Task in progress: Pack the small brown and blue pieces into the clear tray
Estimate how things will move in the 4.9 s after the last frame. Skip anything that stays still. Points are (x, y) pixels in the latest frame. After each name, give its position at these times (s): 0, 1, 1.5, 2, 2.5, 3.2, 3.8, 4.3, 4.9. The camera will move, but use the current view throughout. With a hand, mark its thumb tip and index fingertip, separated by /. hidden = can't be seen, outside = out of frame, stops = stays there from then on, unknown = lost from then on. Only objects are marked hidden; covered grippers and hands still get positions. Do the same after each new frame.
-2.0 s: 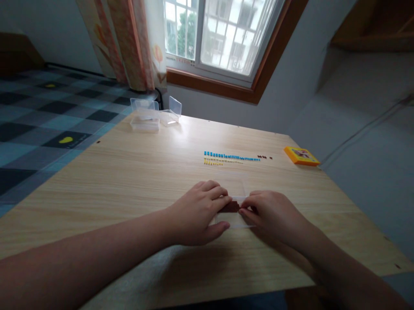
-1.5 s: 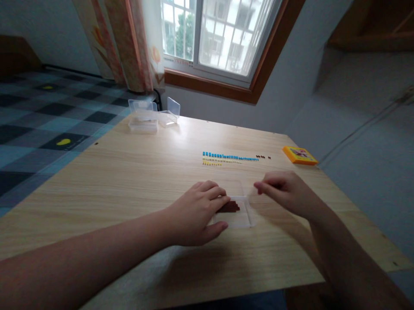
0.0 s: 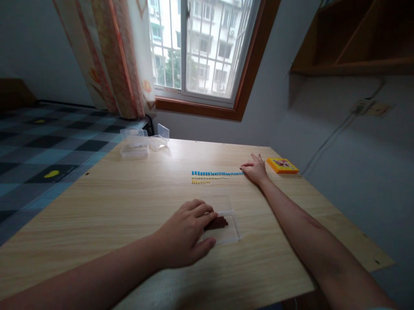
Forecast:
small brown piece: (241, 168) (229, 220) stops
right hand: (242, 167)/(242, 167) (235, 219)/(231, 225) (233, 218)/(231, 225) (236, 219)/(233, 225) (234, 221)/(231, 230) (235, 221)/(231, 230) (234, 222)/(230, 230) (233, 220)/(229, 226) (234, 221)/(233, 230)

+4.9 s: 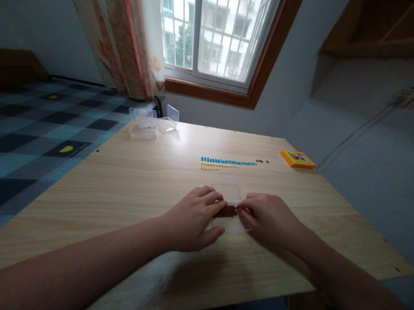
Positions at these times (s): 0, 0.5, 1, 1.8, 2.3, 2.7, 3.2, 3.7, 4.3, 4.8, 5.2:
small brown piece: (257, 161) (257, 161) (258, 160) (260, 169) (261, 173) (259, 175) (261, 176) (259, 181) (237, 217) (237, 219) (240, 213)
right hand: (243, 210)/(241, 219) (261, 173)/(254, 172) (261, 166)/(257, 159) (261, 169)/(262, 165) (264, 171)/(263, 171) (264, 176)/(258, 175) (264, 177)/(261, 177) (260, 182)/(259, 185) (240, 218)/(237, 221) (243, 219)/(244, 230) (245, 214)/(247, 225)

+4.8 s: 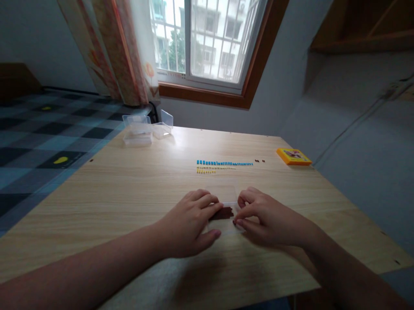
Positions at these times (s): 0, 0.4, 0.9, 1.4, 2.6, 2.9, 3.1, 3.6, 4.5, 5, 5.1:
small brown piece: (234, 222) (237, 216) (233, 210) (233, 210) (232, 207) hidden hidden hidden hidden hidden hidden
small brown piece: (256, 161) (256, 161) (256, 161) (256, 161) (256, 161) (256, 161) (256, 161) (262, 164) (273, 165) (265, 173) (263, 173)
right hand: (240, 222)/(242, 233) (242, 217)/(245, 227) (239, 211)/(241, 219) (238, 211)/(240, 220) (274, 159)/(268, 153) (261, 167)/(259, 158) (259, 167)/(255, 160) (263, 166)/(263, 156) (274, 166)/(272, 165) (267, 173)/(263, 174) (265, 173)/(261, 174)

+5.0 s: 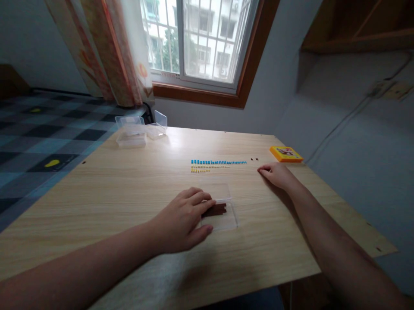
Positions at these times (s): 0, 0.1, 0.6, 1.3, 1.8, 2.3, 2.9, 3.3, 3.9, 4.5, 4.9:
small brown piece: (258, 171) (257, 171) (253, 174) (250, 174) (243, 182) (227, 220) (229, 222) (227, 209) stops
right hand: (260, 171)/(256, 172) (258, 171)/(254, 172) (258, 171)/(255, 171) (253, 177)/(248, 177) (244, 183)/(242, 186) (234, 217)/(228, 224) (236, 222)/(235, 230) (235, 210)/(233, 218) (233, 211)/(233, 219) (232, 209)/(235, 219) (234, 210)/(237, 220)

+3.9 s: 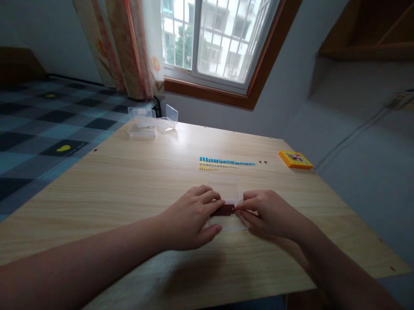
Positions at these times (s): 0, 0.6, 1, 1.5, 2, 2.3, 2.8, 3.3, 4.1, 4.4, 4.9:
small brown piece: (261, 162) (261, 162) (261, 162) (261, 162) (261, 162) (261, 162) (261, 162) (261, 162) (260, 161) (259, 167) (259, 172)
right hand: (241, 212)/(240, 220) (240, 210)/(242, 220) (242, 211)/(245, 222) (241, 211)/(244, 221) (240, 211)/(243, 222) (241, 207)/(241, 216) (240, 207)/(241, 217) (255, 183)/(249, 185) (260, 167)/(260, 161) (261, 169)/(259, 168) (262, 172)/(260, 172)

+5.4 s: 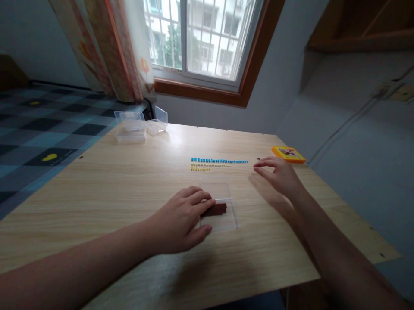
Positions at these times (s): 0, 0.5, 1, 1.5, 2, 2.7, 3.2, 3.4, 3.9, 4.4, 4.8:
small brown piece: (254, 168) (230, 214) (231, 223) (231, 223) (231, 218) (229, 215) stops
small brown piece: (258, 158) (258, 158) (258, 158) (258, 158) (258, 158) (258, 158) (258, 158) (258, 158) (258, 158) (260, 161) (261, 169)
right hand: (255, 168)/(253, 169) (234, 215)/(230, 220) (240, 220)/(229, 226) (244, 223)/(233, 230) (240, 219)/(236, 227) (239, 217)/(234, 224) (238, 216)/(234, 222) (237, 216)/(233, 223) (270, 162)/(263, 157) (263, 165)/(259, 162) (263, 170)/(261, 170)

